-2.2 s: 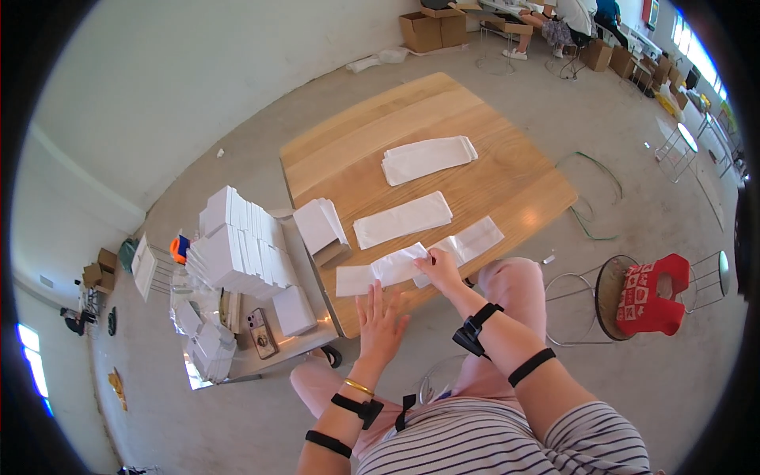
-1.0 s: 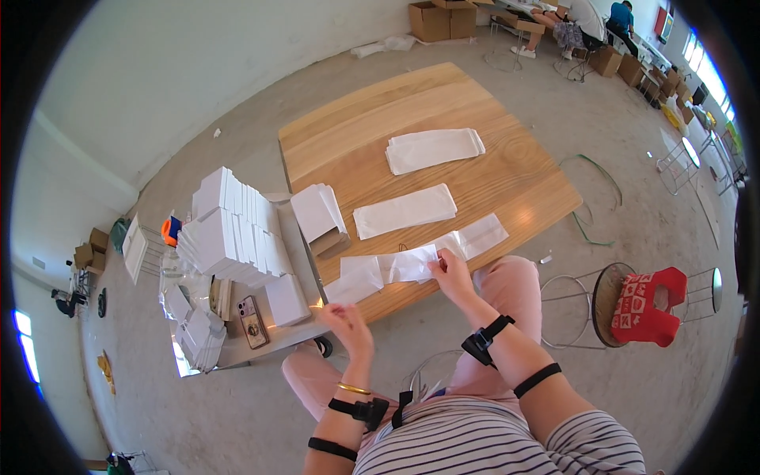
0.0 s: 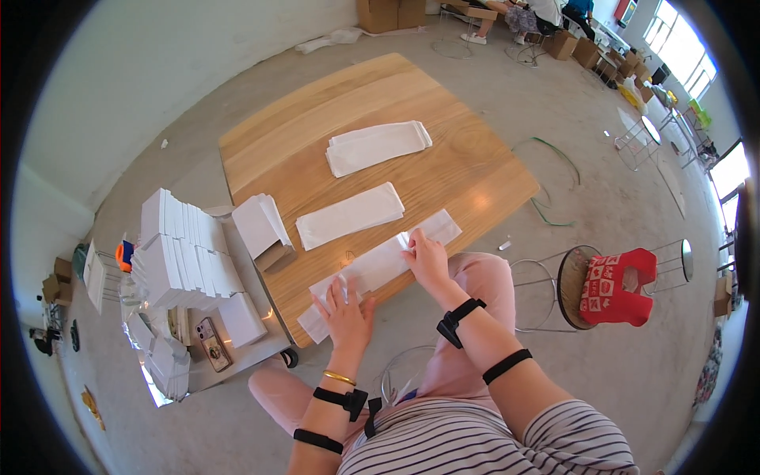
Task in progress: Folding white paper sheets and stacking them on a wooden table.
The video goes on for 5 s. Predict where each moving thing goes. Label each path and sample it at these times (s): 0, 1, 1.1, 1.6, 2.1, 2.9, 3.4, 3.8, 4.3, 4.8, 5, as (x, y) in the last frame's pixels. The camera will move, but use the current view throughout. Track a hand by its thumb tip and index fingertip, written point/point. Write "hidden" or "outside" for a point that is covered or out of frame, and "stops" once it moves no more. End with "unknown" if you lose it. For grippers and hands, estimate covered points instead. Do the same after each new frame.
white paper sheet: (433, 230) (425, 240) (428, 238) (415, 240) (389, 253) (389, 257) (391, 257) hidden hidden hidden hidden
white paper sheet: (360, 275) (359, 278) (362, 275) (354, 277) (339, 288) (333, 293) (335, 291) (369, 257) (392, 253) (395, 253) (400, 248)
left hand: (371, 300)/(350, 279) (370, 313)/(342, 283) (376, 308)/(348, 277) (423, 275)/(401, 239) (380, 327)/(358, 297) (390, 287)/(368, 258) (281, 346)/(268, 335) (347, 312)/(327, 290) (387, 296)/(358, 269) stops
right hand: (402, 253)/(412, 244) (445, 234)/(453, 231) (448, 230)/(455, 228) (422, 229)/(428, 221) (371, 275)/(373, 267) (419, 228)/(409, 228) (339, 347)/(316, 325) (410, 251)/(408, 223) (442, 246)/(443, 225) (423, 251)/(427, 226) (375, 290)/(372, 258)

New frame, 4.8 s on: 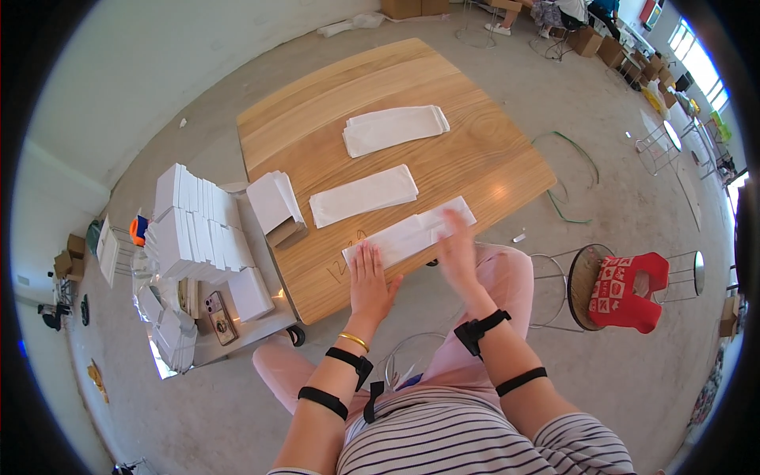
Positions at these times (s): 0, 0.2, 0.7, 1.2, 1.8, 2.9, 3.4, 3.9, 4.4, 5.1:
white paper sheet: (410, 235) (414, 232) (409, 233) (426, 235) (436, 227) (421, 218) (429, 224) (414, 255) stops
white paper sheet: (363, 195) (363, 195) (363, 195) (363, 195) (363, 195) (366, 194) (362, 203) (292, 268) (291, 276) (364, 262)
left hand: (400, 275)/(373, 246) (398, 277)/(375, 246) (395, 285)/(371, 255) (414, 269)/(385, 236) (438, 263)/(415, 231) (384, 220)/(364, 199) (362, 255)/(335, 227) (282, 314)/(260, 286) unknown
right hand: (437, 235)/(443, 210) (386, 271)/(385, 239) (387, 274)/(386, 240) (437, 237)/(440, 209) (450, 244)/(447, 224) (410, 248)/(416, 218) (393, 248)/(399, 218) (358, 238)/(360, 232) (330, 291)/(319, 275) (410, 268)/(408, 243)

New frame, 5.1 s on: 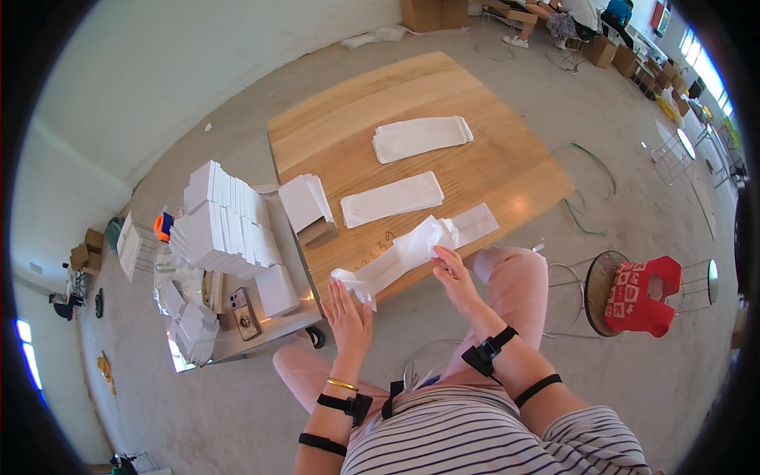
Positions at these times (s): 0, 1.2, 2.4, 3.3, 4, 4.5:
white paper sheet: (467, 227) (467, 227) (422, 222) (426, 241) stops
white paper sheet: (389, 262) (387, 258) (369, 266) (368, 269) (357, 269) (360, 269)
left hand: (368, 302)/(336, 281) (395, 298)/(378, 270) (435, 287)/(410, 255) (436, 278)/(419, 245) (366, 298)/(342, 279) (367, 293)/(349, 279)
right hand: (432, 271)/(431, 247) (428, 274)/(433, 245) (421, 244)/(429, 240) (456, 217)/(445, 216) (409, 249)/(404, 255) (356, 257)/(365, 263)

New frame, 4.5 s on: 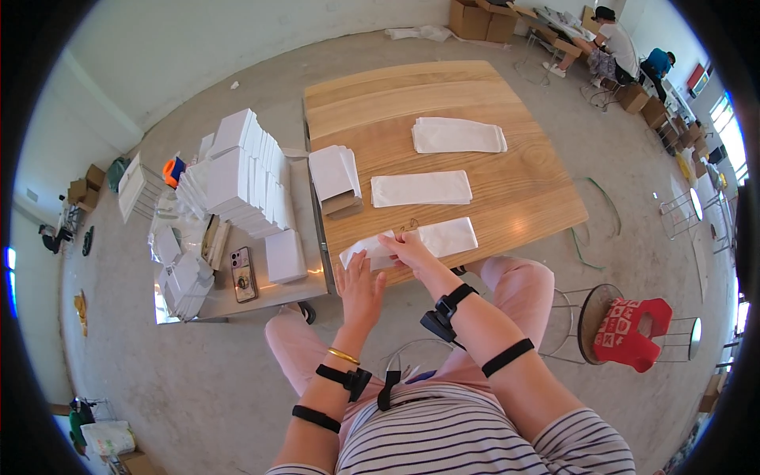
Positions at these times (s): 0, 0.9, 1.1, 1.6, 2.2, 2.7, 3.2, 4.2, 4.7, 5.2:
white paper sheet: (380, 249) (435, 248) (440, 243) (440, 242) (440, 241) (438, 242) (441, 237) (462, 233) stops
left hand: (381, 275)/(365, 258) (434, 292)/(423, 263) (446, 289)/(437, 255) (445, 269)/(432, 235) (435, 266)/(416, 218) (432, 268)/(416, 216) (372, 273)/(355, 258) (434, 275)/(425, 242) (440, 279)/(432, 243) (439, 271)/(427, 235)
right hand: (376, 238)/(382, 246) (494, 233)/(491, 234) (502, 227)/(498, 228) (503, 229)/(500, 231) (494, 236)/(502, 219) (448, 257)/(441, 227) (421, 274)/(417, 247) (443, 269)/(448, 240) (459, 261)/(466, 238) (454, 244)/(463, 216)

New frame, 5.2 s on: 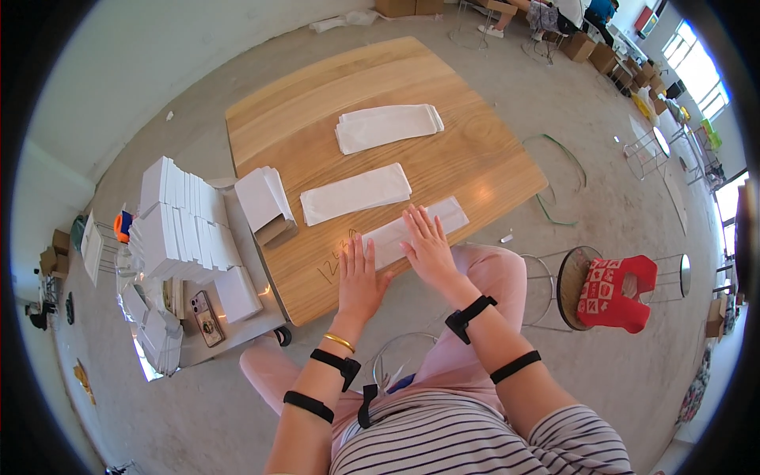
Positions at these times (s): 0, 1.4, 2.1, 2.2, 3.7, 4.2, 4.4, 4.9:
white paper sheet: (407, 234) (411, 230) (419, 235) (419, 233) (424, 225) stops
white paper sheet: (356, 194) (356, 194) (356, 194) (358, 194) (322, 266) (327, 272) stops
left hand: (393, 274)/(372, 240) (393, 268)/(376, 233) (375, 227)/(351, 203) (375, 227)/(352, 203) (362, 302)/(346, 274) (379, 294)/(367, 265) (365, 293)/(350, 266) (330, 307)/(305, 282)
right hand: (402, 244)/(407, 212) (394, 255)/(392, 219) (409, 233)/(410, 213) (408, 232)/(409, 213) (368, 247)/(377, 248) (358, 257)/(376, 256) (355, 258)/(374, 258) (386, 261)/(397, 259)

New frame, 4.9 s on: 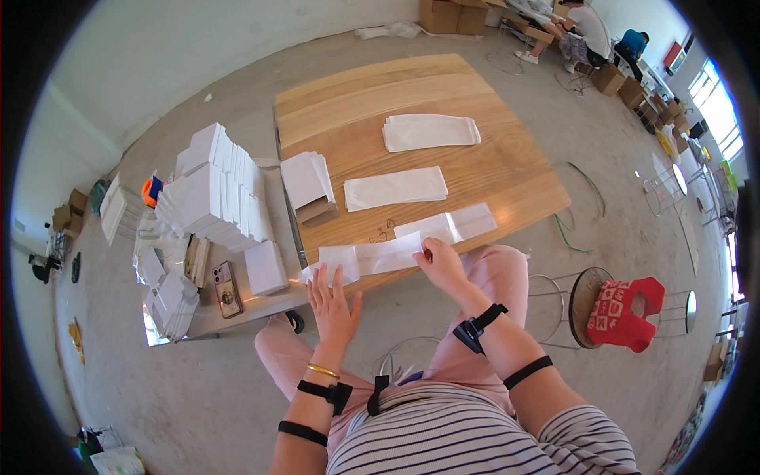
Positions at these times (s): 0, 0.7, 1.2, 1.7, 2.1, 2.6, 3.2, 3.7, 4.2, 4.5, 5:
white paper sheet: (452, 226) (452, 226) (464, 221) (466, 223) (466, 221) (463, 216) (424, 231) stops
white paper sheet: (362, 260) (389, 247) (388, 245) (394, 246) (392, 244) (375, 252) (375, 252) (375, 252) (364, 259) stops
left hand: (356, 293)/(336, 265) (384, 282)/(371, 257) (395, 280)/(380, 252) (459, 260)/(444, 223) (461, 264)/(446, 226) (431, 303)/(419, 269) (448, 295)/(434, 262) (426, 305)/(419, 273) (416, 275)/(407, 244) unknown
right hand: (414, 255)/(425, 255) (437, 239)/(447, 240) (470, 222)/(481, 220) (487, 223)/(490, 224) (485, 220)/(490, 223) (484, 211)/(488, 214) (436, 219)/(440, 212) (437, 227)/(447, 220) (441, 237)/(453, 231) (440, 240)/(451, 234) (415, 248)/(420, 219)

